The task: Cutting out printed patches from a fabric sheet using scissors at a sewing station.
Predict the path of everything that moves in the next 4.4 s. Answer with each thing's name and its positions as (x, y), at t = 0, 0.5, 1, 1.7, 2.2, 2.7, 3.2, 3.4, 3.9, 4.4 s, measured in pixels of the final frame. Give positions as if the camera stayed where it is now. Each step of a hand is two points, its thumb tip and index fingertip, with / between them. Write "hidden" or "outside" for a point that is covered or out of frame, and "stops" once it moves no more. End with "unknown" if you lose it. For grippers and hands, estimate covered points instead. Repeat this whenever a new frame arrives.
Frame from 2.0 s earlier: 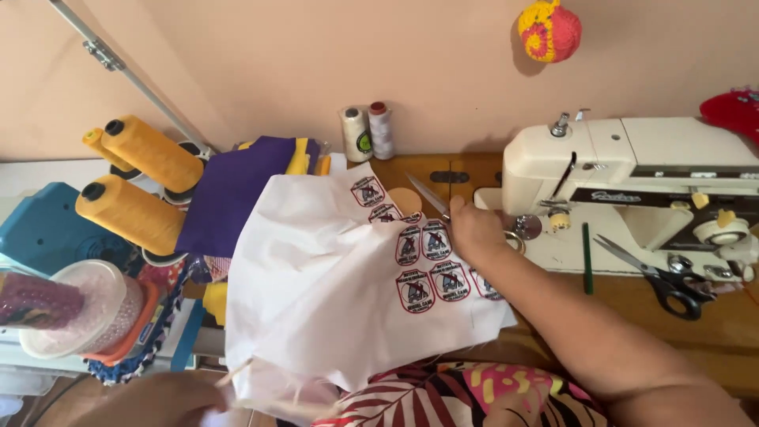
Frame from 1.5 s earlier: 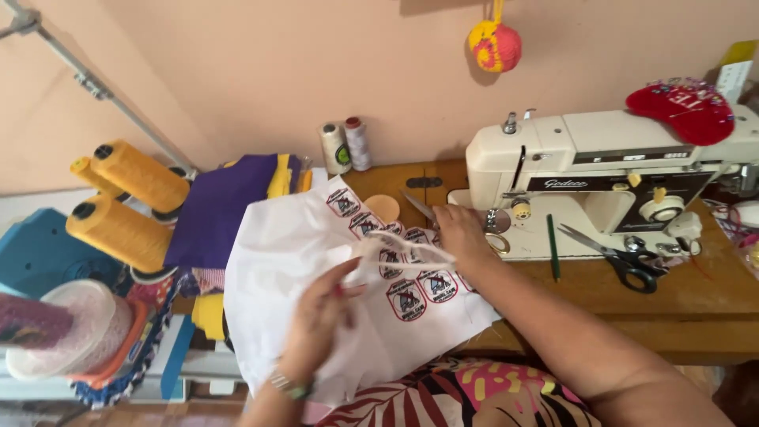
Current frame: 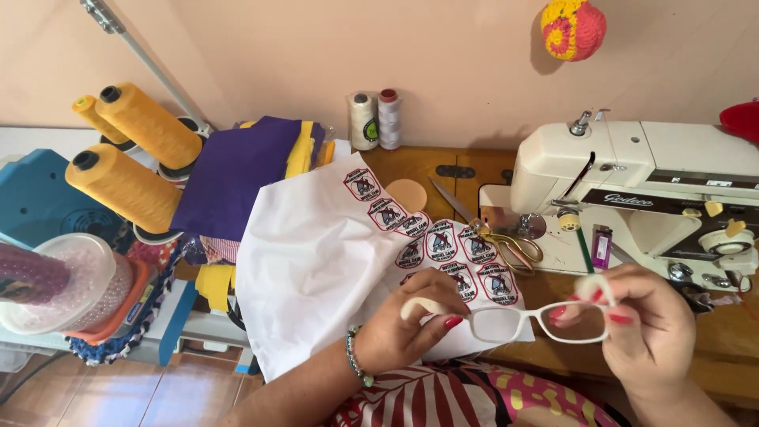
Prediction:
gold-handled scissors: (484, 230) (484, 230) (484, 230) (488, 242) (551, 292) (551, 308) (684, 394) (624, 374) (591, 348) (579, 350)
large white fabric sheet with printed patches: (356, 263) (356, 263) (356, 263) (364, 282) (382, 269) (375, 280) (392, 285) (397, 289) (385, 289) (382, 292)
left hand: (450, 316)/(450, 305) outside/(524, 415) unknown
right hand: (614, 312)/(600, 302) (667, 423)/outside (616, 336)/(600, 322) (530, 283)/(526, 251) (566, 300)/(560, 285) (603, 330)/(587, 309) outside/(686, 388) (650, 424)/(630, 366) (625, 394)/(604, 347) (619, 404)/(594, 355)

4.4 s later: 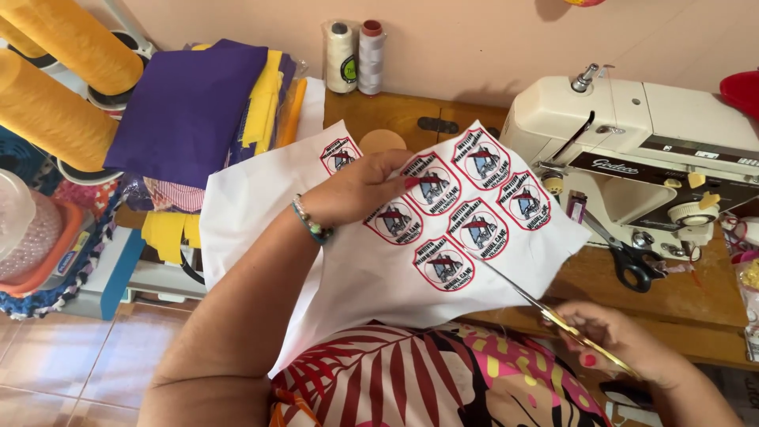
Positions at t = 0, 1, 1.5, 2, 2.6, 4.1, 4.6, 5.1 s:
gold-handled scissors: (550, 316) (536, 309) (527, 305) (528, 304) (525, 304) (523, 301) (513, 296) (512, 296)
large white fabric sheet with printed patches: (362, 255) (363, 246) (366, 247) (367, 248) (368, 247) (376, 249) stops
left hand: (418, 179)/(436, 180) (419, 185)/(436, 185) (427, 188)/(440, 187) (426, 189)/(435, 191) (429, 191)/(441, 190) (425, 192)/(438, 194) (429, 193)/(444, 195) (432, 195)/(447, 195)
right hand: (574, 362)/(557, 319) (552, 349)/(531, 321) (544, 347)/(529, 315) (541, 342)/(528, 314) (541, 347)/(527, 320) (531, 337)/(516, 317) (519, 331)/(503, 304) (520, 332)/(508, 314)

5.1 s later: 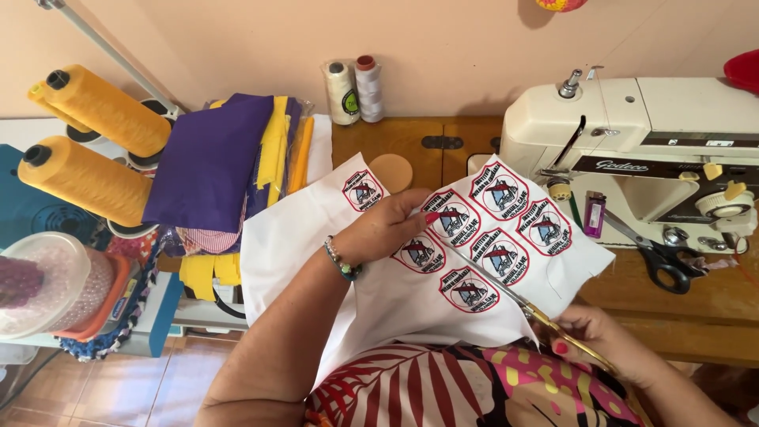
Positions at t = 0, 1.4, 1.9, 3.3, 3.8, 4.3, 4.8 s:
gold-handled scissors: (530, 310) (533, 306) (526, 303) (531, 291) (524, 282) (518, 277) (521, 274)
left hand: (431, 217)/(447, 216) (453, 214)/(441, 233) (461, 218)/(472, 233) (450, 254)/(438, 248) (448, 259)/(454, 250) (454, 260)/(447, 253) (454, 256)/(448, 251)
right hand: (549, 346)/(534, 327) (549, 341)/(544, 311) (542, 336)/(534, 281) (545, 328)/(533, 293) (541, 317)/(524, 288) (536, 315)/(520, 282) (536, 309)/(520, 290)

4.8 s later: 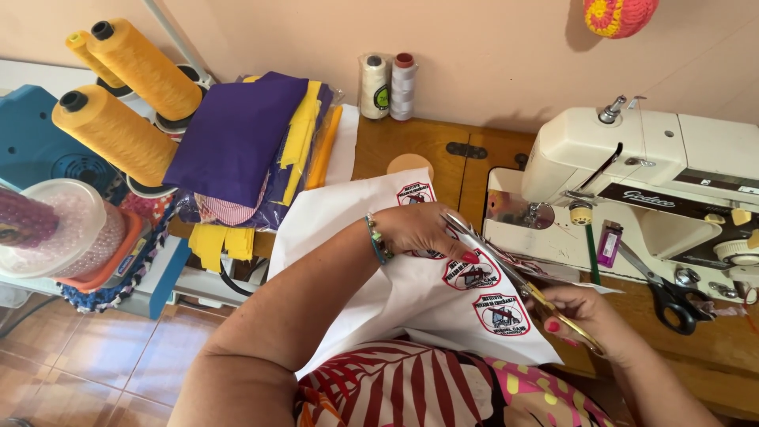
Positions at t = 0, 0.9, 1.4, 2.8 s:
gold-handled scissors: (530, 289) (514, 280) (512, 252) hidden
large white fabric sheet with printed patches: (394, 279) (398, 282) (356, 245) (373, 321)
left hand: (473, 260)/(466, 255) (477, 262)/(485, 251) (473, 317)/(447, 316) (372, 353)/(331, 261)
right hand: (540, 326)/(527, 305) (526, 319)/(517, 286) (526, 285)/(524, 264) (413, 350)/(380, 336)

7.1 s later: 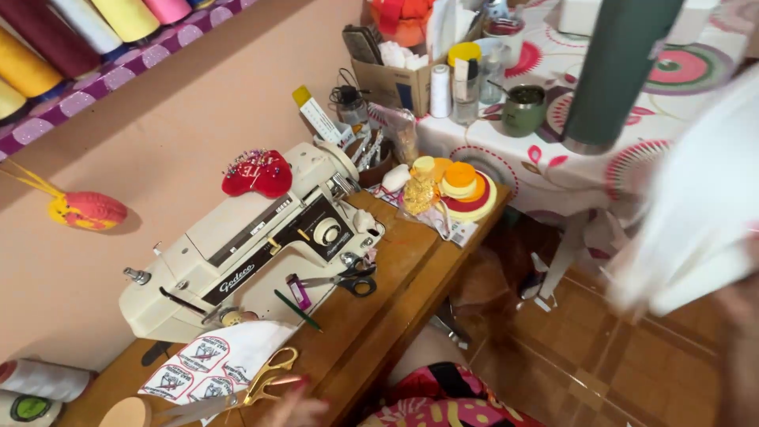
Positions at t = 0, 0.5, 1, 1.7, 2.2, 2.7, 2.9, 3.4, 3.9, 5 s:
gold-handled scissors: (251, 387) (251, 387) (251, 387) (268, 421) (281, 418) (306, 362) (221, 397) (190, 384) outside outside
small white fabric piece with four patches: (216, 362) (216, 362) (216, 362) (229, 412) outside outside outside outside outside outside
left hand: (307, 392)/(320, 363) (324, 424)/(332, 387) outside outside outside outside outside outside outside outside

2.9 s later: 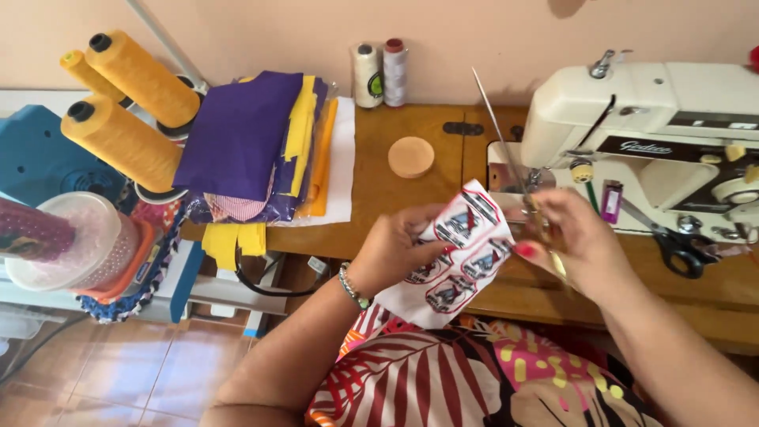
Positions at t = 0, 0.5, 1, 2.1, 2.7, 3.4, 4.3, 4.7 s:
gold-handled scissors: (530, 206) (539, 178) (502, 196) (517, 279) (512, 265) (514, 274) (520, 276) (522, 278)
small white fabric piece with four patches: (451, 257) (465, 242) (464, 281) (411, 175) (446, 206) (441, 211) (456, 216) (456, 218)
left hand: (455, 245)/(455, 202) (475, 302)/(462, 277) (466, 282)/(452, 264) (440, 215)/(403, 175) (462, 246)/(475, 237) (459, 246)/(487, 240) (469, 260)/(491, 287) (463, 258)/(489, 289)
right hand: (526, 255)/(523, 211) (502, 224)/(522, 192) (487, 235)/(495, 197) (508, 317)/(494, 295) (501, 304)/(486, 284) (501, 306)/(496, 305) (506, 311)/(499, 304) (507, 312)/(503, 311)

